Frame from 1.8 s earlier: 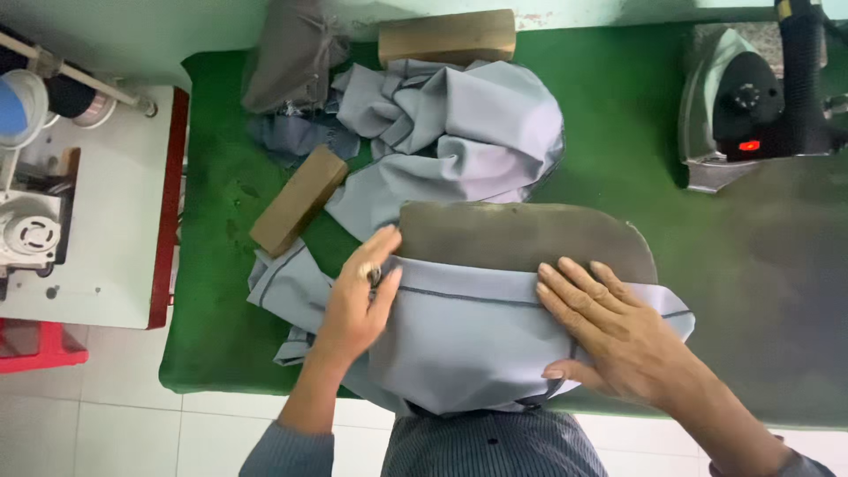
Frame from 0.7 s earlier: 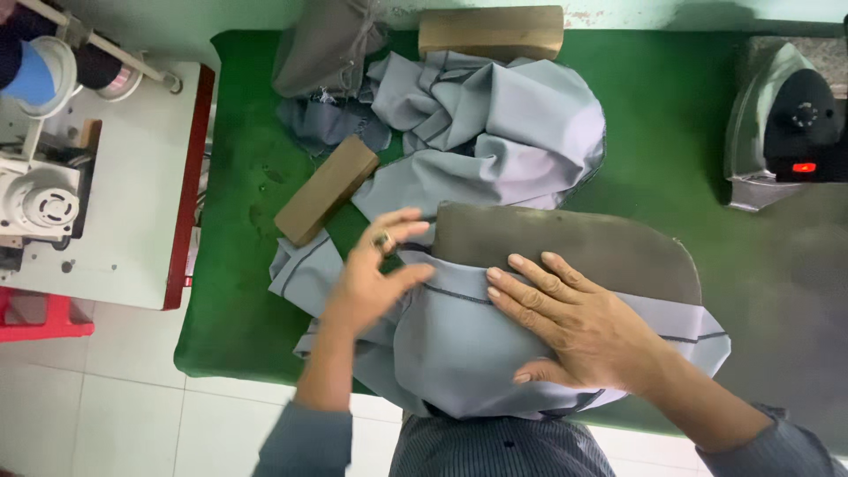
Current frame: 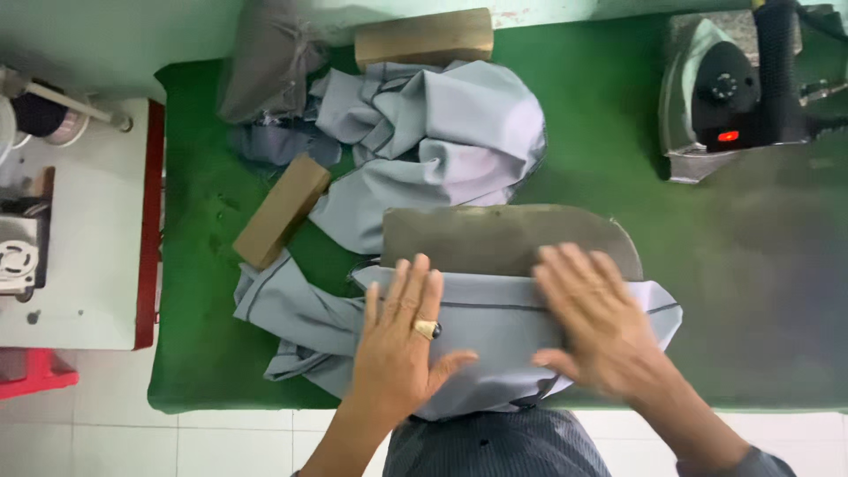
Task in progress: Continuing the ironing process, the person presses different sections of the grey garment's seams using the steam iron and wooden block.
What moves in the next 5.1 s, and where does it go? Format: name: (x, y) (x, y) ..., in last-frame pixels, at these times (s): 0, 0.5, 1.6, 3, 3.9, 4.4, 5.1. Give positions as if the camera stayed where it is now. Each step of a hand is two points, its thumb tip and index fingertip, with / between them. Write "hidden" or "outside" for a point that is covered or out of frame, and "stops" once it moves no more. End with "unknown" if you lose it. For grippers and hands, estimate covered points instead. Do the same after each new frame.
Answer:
grey garment with dark seams: (457, 338) (455, 342) (456, 348) (438, 350) stops
steam iron: (737, 95) (737, 95) (672, 300) (490, 273) (723, 340) (822, 185) (728, 105)
wooden block: (282, 211) (282, 211) (282, 211) (288, 206) (511, 295) (600, 296) (607, 292)
left hand: (478, 355)/(437, 275) (486, 345)/(455, 273) (514, 343)/(479, 263) (308, 215)/(285, 176) (559, 334)/(585, 288) (649, 330)/(695, 282) (642, 294)/(675, 273)
right hand: (531, 364)/(540, 270) (691, 329)/(669, 264) (683, 307)/(711, 289) (392, 312)/(451, 297) (737, 347)/(774, 341) (847, 104)/outside (737, 18)/(723, 41)

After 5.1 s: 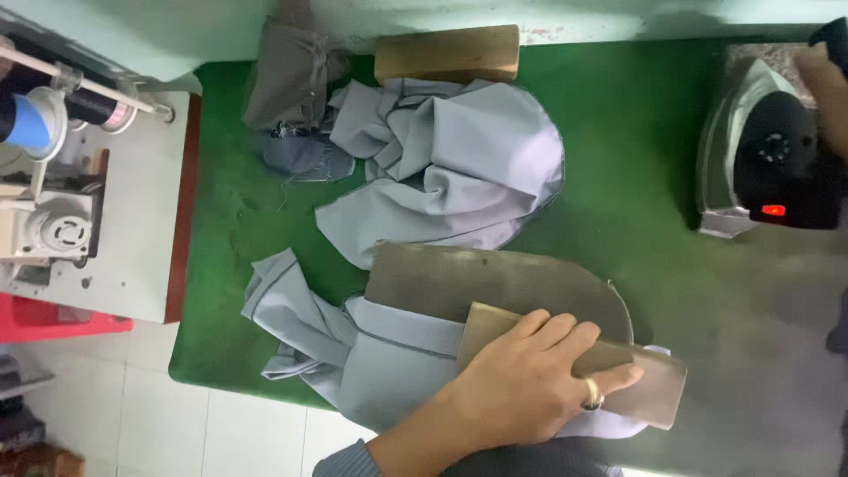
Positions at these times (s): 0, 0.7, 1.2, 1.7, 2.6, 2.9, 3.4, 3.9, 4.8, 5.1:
grey garment with dark seams: (417, 364) (424, 377) (437, 364) (442, 363) (355, 324) (417, 322) (418, 332) (399, 326) (399, 339) (421, 351)
wooden block: (572, 366) (284, 225) stops
left hand: (596, 387)/(635, 371) (297, 239)/(292, 208) (323, 343)/(342, 324) (336, 354)/(326, 313) (283, 209)/(300, 189) (473, 200)/(508, 204) (339, 343)/(323, 367) (356, 276)/(371, 277) (394, 439)/(403, 429) outside
right hand: (797, 49)/(777, 74) (420, 352)/(433, 318) (461, 369)/(474, 361) (542, 369)/(551, 383) (422, 461)/(436, 474) outside/(452, 473) outside (421, 275)/(467, 265) (514, 277)/(542, 245) (579, 237)/(573, 215)

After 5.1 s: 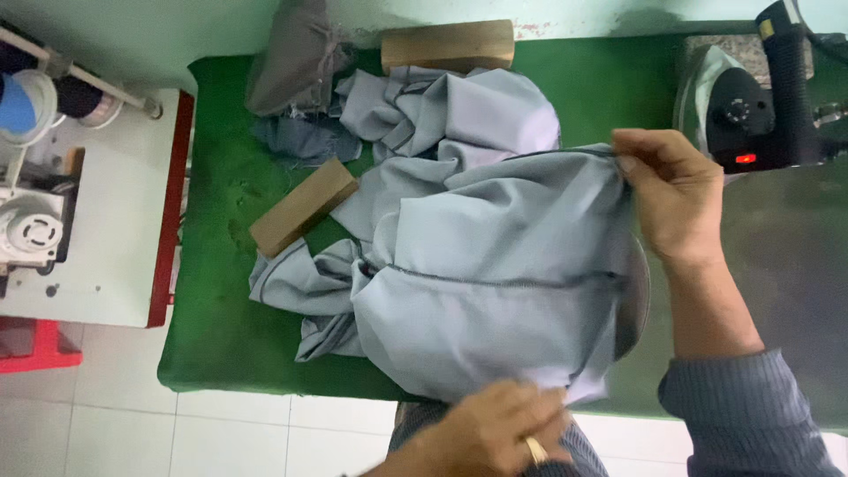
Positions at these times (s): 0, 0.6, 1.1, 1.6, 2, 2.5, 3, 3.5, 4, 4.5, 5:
grey garment with dark seams: (477, 285) (469, 286) (458, 283) (460, 278) (462, 281) (468, 281) (455, 285) (453, 280) (468, 272) (466, 283) (440, 284)
steam iron: (749, 111) (749, 111) (749, 111) (749, 111) (749, 111) (749, 111) (749, 111) (749, 111) (751, 112) (720, 326) (632, 336)
left hand: (568, 462)/(565, 417) (380, 242)/(359, 267) (418, 270)/(419, 248) (451, 359)/(444, 330) (517, 299)/(532, 292) (526, 307)/(527, 301) (415, 301)/(440, 284) (544, 327)/(546, 292) (605, 337)/(589, 287) (608, 364)/(584, 303) (480, 358)/(460, 293)
right hand: (623, 161)/(620, 139) (483, 335)/(476, 307) (478, 406)/(494, 337) (598, 310)/(619, 281) (581, 296)/(593, 290) (590, 320)/(599, 302) (556, 321)/(557, 304) (568, 340)/(573, 293) (751, 45)/(769, 62) (761, 324)/(788, 293) (614, 360)/(684, 355)

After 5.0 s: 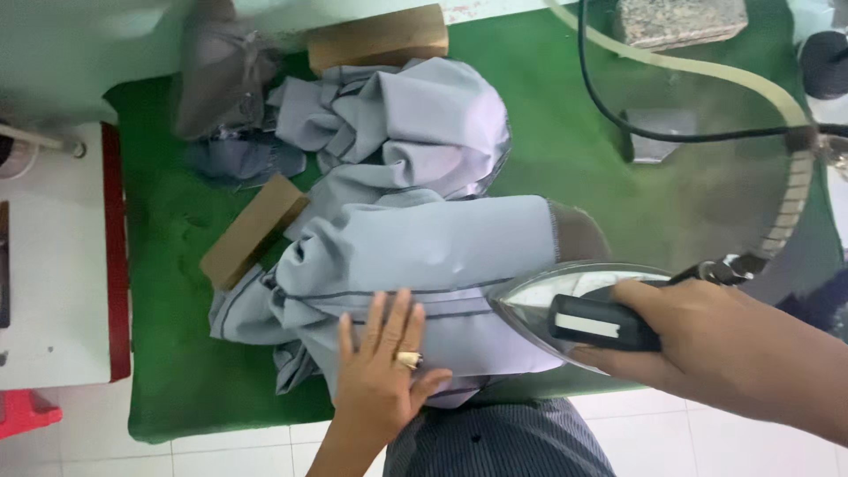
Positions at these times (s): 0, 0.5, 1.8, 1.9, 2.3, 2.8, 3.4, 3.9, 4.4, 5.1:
steam iron: (603, 318) (428, 315) (655, 319) (674, 327) (683, 348) (658, 333) (628, 331) (435, 320) (525, 317) (676, 336)
wooden block: (253, 232) (253, 232) (253, 232) (253, 232) (253, 232) (253, 232) (253, 232) (254, 223) (232, 212) (438, 304)
left hand: (451, 372)/(419, 308) (332, 366)/(321, 321) (468, 338)/(443, 247) (491, 338)/(465, 247) (546, 358)/(579, 237) (539, 238)/(554, 197) (460, 215)/(460, 165) (234, 234)/(220, 208) (236, 234)/(211, 198) (480, 341)/(490, 292)
right hand: (582, 359)/(651, 343) (369, 359)/(435, 331) (646, 356)/(680, 312) (661, 354)/(694, 328) (681, 386)/(703, 338) (641, 348)/(698, 358) (620, 357)/(625, 299) (362, 378)/(424, 342) (467, 348)/(531, 332) (649, 336)/(715, 359)

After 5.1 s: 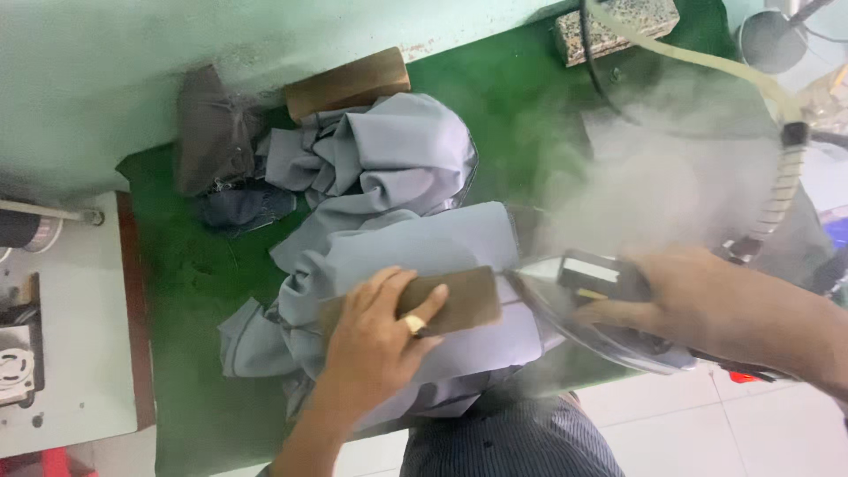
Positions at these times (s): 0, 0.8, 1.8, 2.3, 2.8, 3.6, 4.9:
grey garment with dark seams: (398, 307) (398, 307) (398, 307) (413, 314) (435, 344) (426, 327) (425, 348)
steam iron: (610, 307) (648, 84) (611, 76) stops
wooden block: (411, 311) (542, 262) (201, 277) (204, 291) stops
left hand: (440, 336)/(442, 291) (572, 285)/(573, 233) (228, 297)/(195, 265) (298, 316)/(312, 278) (346, 468)/(333, 476) (313, 266)/(307, 262) (329, 346)/(321, 327)
right hand: (575, 308)/(638, 321) (644, 4)/(655, 59) (588, 331)/(572, 319) (471, 400)/(468, 381) (629, 328)/(639, 330) (601, 257)/(602, 274) (580, 278)/(582, 277)

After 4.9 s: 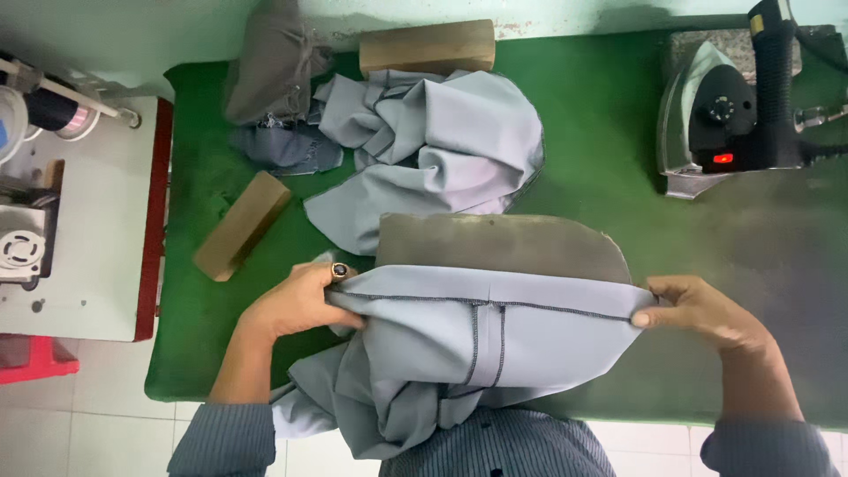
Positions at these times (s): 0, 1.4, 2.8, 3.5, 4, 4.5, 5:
grey garment with dark seams: (450, 344) (450, 339) (460, 347) (462, 347) (466, 348) (482, 348) (480, 345)
left hand: (363, 321)/(357, 298) (355, 250)/(346, 257) (492, 346)/(471, 252) (421, 297)/(398, 233) (495, 325)/(492, 280) (525, 338)/(516, 279) (482, 276)/(476, 256)
right hand: (633, 318)/(633, 317) (555, 278)/(575, 274) (492, 325)/(487, 260) (485, 327)/(491, 250) (500, 324)/(496, 284) (536, 322)/(543, 277) (637, 282)/(617, 274)

